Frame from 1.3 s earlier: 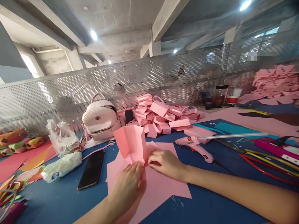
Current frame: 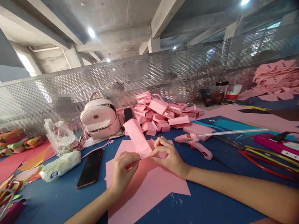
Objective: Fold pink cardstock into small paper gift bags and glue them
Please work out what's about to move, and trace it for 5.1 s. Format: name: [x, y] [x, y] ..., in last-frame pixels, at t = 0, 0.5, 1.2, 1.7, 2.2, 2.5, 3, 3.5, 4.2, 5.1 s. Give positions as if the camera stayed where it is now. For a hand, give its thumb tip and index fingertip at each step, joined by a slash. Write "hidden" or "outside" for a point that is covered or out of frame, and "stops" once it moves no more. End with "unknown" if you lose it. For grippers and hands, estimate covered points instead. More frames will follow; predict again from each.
pink hot glue gun: [193, 142] [193, 142] [193, 142] [193, 142] [193, 142] [193, 142] [193, 142] [193, 142] [193, 142] [175, 155]
left hand: [137, 159]/[144, 160] [140, 159]/[142, 162] [140, 159]/[143, 162] [139, 158]/[144, 158] [136, 167]/[147, 165] [135, 181]/[154, 181] [131, 185]/[153, 171] [132, 179]/[146, 172] [134, 173]/[143, 169] [136, 174]/[146, 160]
right hand: [149, 155]/[149, 157] [148, 158]/[148, 158] [149, 158]/[150, 159] [151, 151]/[151, 154] [152, 151]/[152, 154] [151, 151]/[151, 155] [149, 153]/[151, 156] [151, 154]/[151, 154] [202, 150]/[204, 147] [173, 157]/[176, 164]

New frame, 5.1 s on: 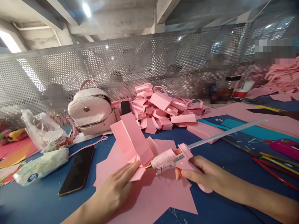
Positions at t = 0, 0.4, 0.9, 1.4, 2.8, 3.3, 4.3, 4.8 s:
pink hot glue gun: [180, 162] [178, 161] [180, 160] [179, 160] [183, 162] [186, 172] [190, 168] [202, 138]
right hand: [179, 168]/[180, 174] [179, 168]/[181, 177] [179, 168]/[184, 177] [178, 166]/[185, 176] [182, 170]/[173, 167] [185, 171]/[194, 181] [189, 170]/[194, 174] [196, 143]/[200, 149]

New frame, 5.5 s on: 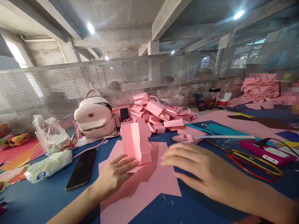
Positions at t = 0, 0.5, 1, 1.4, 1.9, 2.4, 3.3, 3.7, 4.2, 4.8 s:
creased pink cardstock bag: [136, 146] [138, 146] [137, 154] [138, 154] [139, 155] [139, 155] [140, 156] [140, 156] [140, 156] [142, 152]
left hand: [131, 173]/[138, 172] [130, 164]/[136, 165] [125, 161]/[133, 150] [133, 172]/[131, 150] [133, 174]/[135, 153] [134, 176]/[135, 155] [135, 175]/[138, 156] [134, 177]/[136, 155] [134, 179]/[138, 157] [136, 183]/[139, 158]
right hand: [175, 168]/[163, 166] [147, 156]/[145, 162] [144, 156]/[143, 156] [141, 155]/[142, 158] [140, 156]/[141, 158] [140, 156]/[141, 158] [140, 157]/[140, 158] [140, 157]/[141, 158] [140, 157]/[141, 159] [144, 150]/[145, 152]

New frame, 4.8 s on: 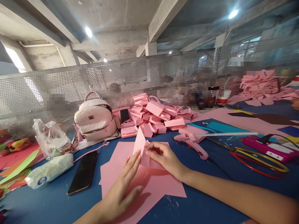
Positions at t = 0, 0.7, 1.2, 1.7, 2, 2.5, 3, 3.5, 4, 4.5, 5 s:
creased pink cardstock bag: [144, 152] [144, 152] [142, 155] [142, 156] [142, 157] [141, 169] [142, 172] [144, 153] [146, 157] stops
left hand: [139, 185]/[141, 159] [138, 186]/[138, 160] [141, 189]/[141, 160] [142, 190]/[142, 159] [138, 183]/[139, 157] [138, 156]/[142, 157] [141, 157]/[141, 163] [137, 161]/[139, 141] [139, 170]/[145, 153] [141, 172]/[146, 154] [143, 176]/[145, 157]
right hand: [146, 151]/[147, 152] [145, 151]/[147, 153] [143, 157]/[145, 158] [143, 156]/[144, 159] [143, 158]/[145, 161] [143, 168]/[142, 170] [145, 170]/[144, 173] [145, 152]/[147, 156] [144, 157]/[143, 160] [142, 161]/[142, 162] [141, 168]/[141, 168]

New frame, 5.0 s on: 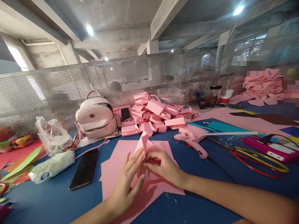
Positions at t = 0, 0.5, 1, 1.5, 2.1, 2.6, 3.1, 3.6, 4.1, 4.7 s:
creased pink cardstock bag: [144, 156] [146, 152] [147, 152] [145, 155] [142, 157] [143, 157] [146, 151] [140, 142] [136, 148] [139, 154]
left hand: [142, 174]/[145, 154] [142, 171]/[146, 155] [140, 170]/[147, 156] [139, 166]/[140, 162] [139, 164]/[138, 164] [137, 162]/[143, 159] [142, 165]/[145, 159] [134, 152]/[135, 151] [134, 154]/[133, 142] [143, 172]/[137, 146]
right hand: [140, 165]/[141, 166] [143, 156]/[145, 159] [144, 156]/[145, 159] [142, 162]/[144, 164] [141, 166]/[143, 167] [141, 165]/[143, 166] [142, 158]/[145, 160] [135, 149]/[137, 149] [131, 145]/[132, 144] [134, 151]/[136, 146]

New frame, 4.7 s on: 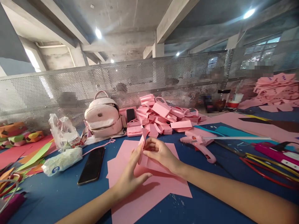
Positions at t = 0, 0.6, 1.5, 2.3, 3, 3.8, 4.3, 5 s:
creased pink cardstock bag: [146, 154] [146, 154] [147, 154] [146, 154] [146, 154] [148, 161] [148, 166] [152, 184]
left hand: [150, 172]/[145, 147] [151, 172]/[147, 148] [150, 174]/[145, 145] [150, 172]/[146, 145] [144, 164]/[143, 144] [148, 170]/[147, 152] [137, 149]/[139, 150] [138, 146]/[126, 157]
right hand: [142, 151]/[144, 146] [141, 151]/[145, 147] [142, 153]/[149, 149] [142, 152]/[148, 148] [142, 149]/[146, 144] [141, 155]/[141, 160] [151, 163]/[140, 159] [147, 156]/[158, 158]

